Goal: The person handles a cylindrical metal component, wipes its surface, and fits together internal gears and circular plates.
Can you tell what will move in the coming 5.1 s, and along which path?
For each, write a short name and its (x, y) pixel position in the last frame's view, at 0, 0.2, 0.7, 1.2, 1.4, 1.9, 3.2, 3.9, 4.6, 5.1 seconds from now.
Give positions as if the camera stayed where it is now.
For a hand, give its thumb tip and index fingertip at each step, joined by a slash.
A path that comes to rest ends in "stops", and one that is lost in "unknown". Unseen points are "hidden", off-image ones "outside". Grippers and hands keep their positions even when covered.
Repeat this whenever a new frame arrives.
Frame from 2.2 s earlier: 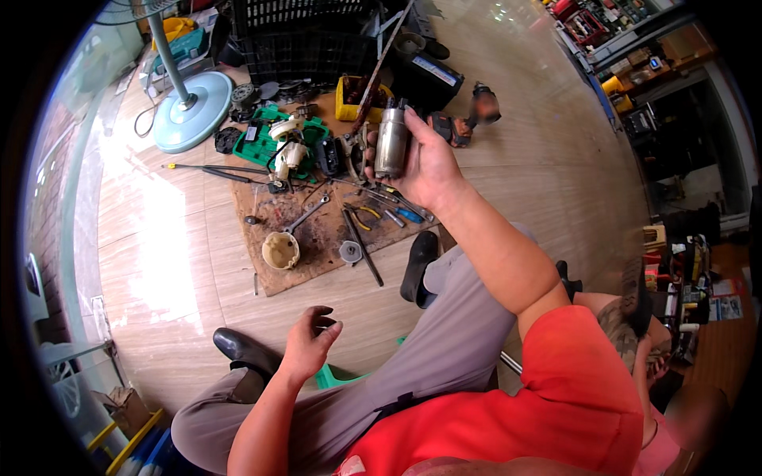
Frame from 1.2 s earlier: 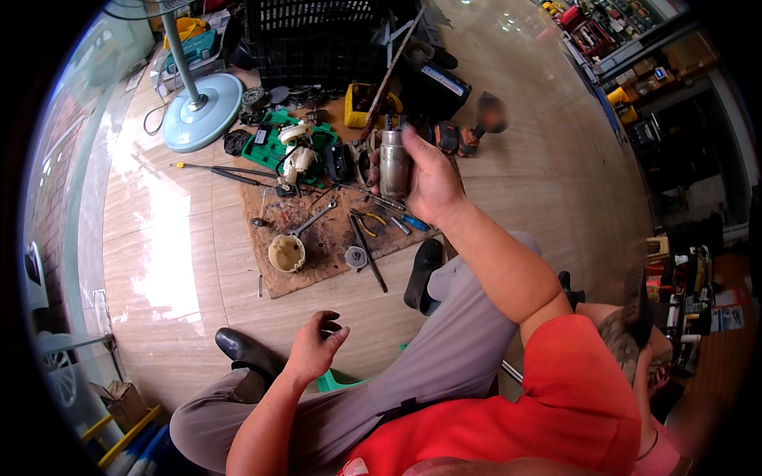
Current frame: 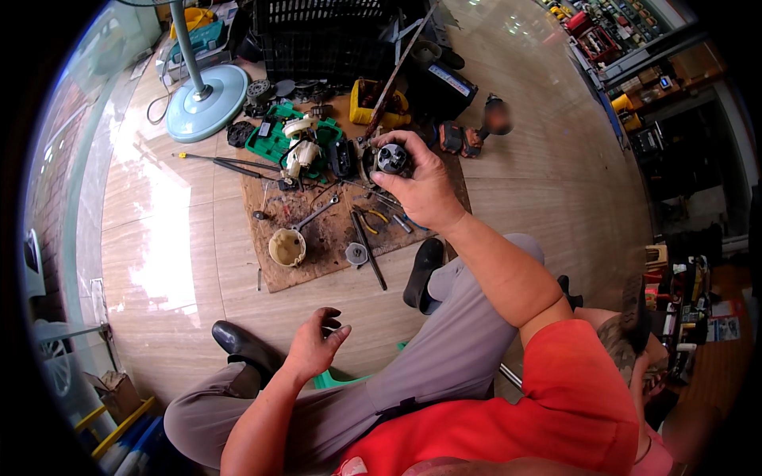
silver cylindrical fuel pump: (392, 161) (394, 156) (390, 164) (385, 173) (384, 176) (384, 178) (337, 276) (340, 265) stops
right hand: (377, 177)/(380, 147) (375, 175)/(380, 145) (375, 177)/(378, 148) (371, 191)/(371, 159) (370, 192)/(370, 160) (370, 195)/(367, 164) (330, 303)/(326, 280) (333, 290)/(323, 269) (340, 292)/(325, 272) (340, 289)/(325, 267)

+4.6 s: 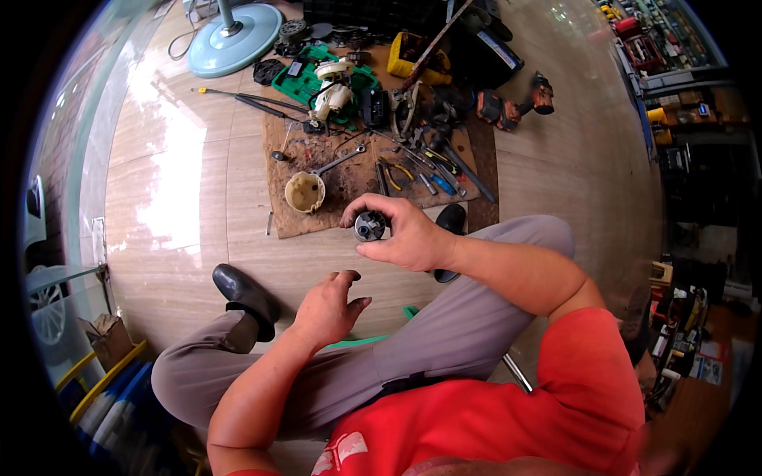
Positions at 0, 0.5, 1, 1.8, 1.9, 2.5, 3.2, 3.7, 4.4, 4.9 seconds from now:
silver cylindrical fuel pump: (370, 226) (372, 220) (369, 214) (365, 214) (365, 214) (364, 211) (362, 219) stops
left hand: (365, 301)/(353, 279) (364, 307)/(354, 283) (363, 311)/(354, 286) (360, 314)/(349, 294) stops
right hand: (364, 247)/(351, 223) (364, 244)/(351, 218) (361, 238)/(349, 207) (376, 185)/(350, 195) (376, 185)/(350, 195) (361, 225)/(348, 200) (363, 241)/(344, 210) unknown

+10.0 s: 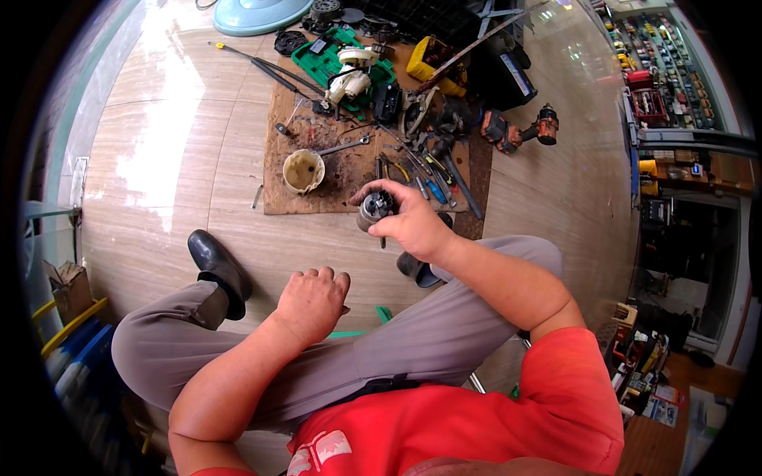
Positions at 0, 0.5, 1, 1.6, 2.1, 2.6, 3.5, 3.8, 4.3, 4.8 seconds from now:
silver cylindrical fuel pump: (375, 211) (373, 212) (372, 209) (370, 209) (363, 231) (360, 249) (359, 245) (353, 233) (345, 227) (352, 233)
left hand: (342, 310)/(335, 287) (342, 310)/(334, 287) (342, 310)/(334, 287) (343, 310)/(335, 288) (324, 218)/(323, 206) (339, 232)/(337, 227) (323, 219)/(329, 226) (314, 212)/(323, 218) (309, 205)/(320, 209) (324, 221)/(332, 212)
right hand: (371, 231)/(356, 202) (369, 230)/(355, 203) (367, 227)/(357, 195) (363, 223)/(357, 196) (352, 236)/(350, 216) (350, 262)/(346, 243) (353, 230)/(338, 239) (366, 202)/(342, 229) (363, 216)/(338, 211) (358, 220)/(345, 223)

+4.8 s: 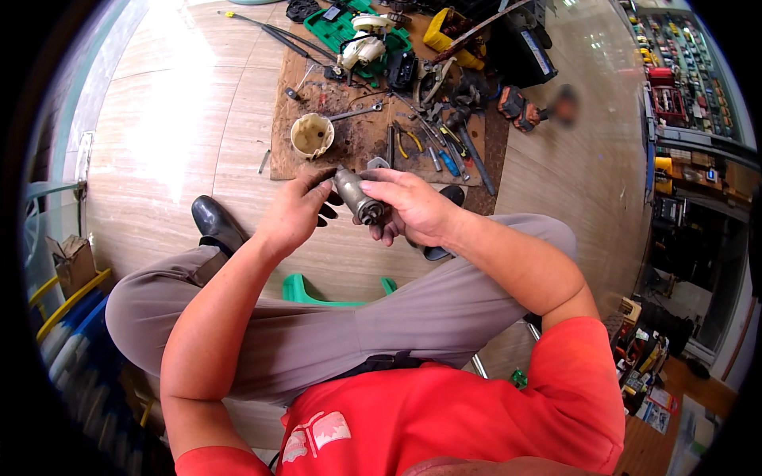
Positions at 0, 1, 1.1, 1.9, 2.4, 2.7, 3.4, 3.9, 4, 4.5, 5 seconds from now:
silver cylindrical fuel pump: (358, 198) (350, 199) (349, 193) (336, 189) (351, 205) (354, 203) (355, 192) (362, 170) (362, 170) (358, 185) (358, 181)
left hand: (330, 184)/(339, 176) (326, 179)/(330, 180) (328, 178)/(332, 178) (348, 211)/(340, 188) (348, 223)/(344, 187) (348, 219)/(342, 182) (349, 208)/(335, 180) (343, 190)/(326, 162) (345, 193)/(328, 162) (352, 205)/(335, 170) (348, 202)/(334, 166)
right hand: (365, 183)/(352, 186) (351, 209)/(351, 184) (351, 207)/(352, 177) (360, 213)/(354, 165) (356, 228)/(347, 188) (357, 225)/(348, 188) (364, 213)/(360, 172) (372, 186)/(375, 153) (373, 187)/(375, 152) (368, 207)/(368, 175) (366, 201)/(371, 172)

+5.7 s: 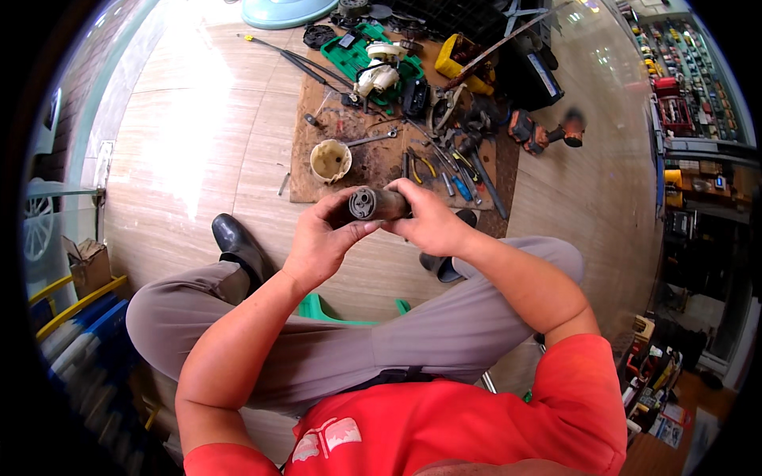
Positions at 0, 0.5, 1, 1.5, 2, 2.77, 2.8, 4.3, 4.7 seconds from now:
left hand: (375, 228)/(367, 194) (372, 232)/(366, 201) (374, 230)/(367, 194) (366, 218)/(362, 194) (349, 199)/(353, 194) (349, 201)/(355, 195) (349, 201)/(356, 196) (347, 200)/(350, 183) (347, 203)/(351, 190)
right hand: (383, 227)/(388, 200) (378, 234)/(381, 205) (380, 230)/(383, 203) (380, 229)/(381, 203) (377, 231)/(376, 200) (384, 232)/(383, 193) (384, 233)/(383, 194) (385, 245)/(388, 210) (384, 244)/(384, 207)

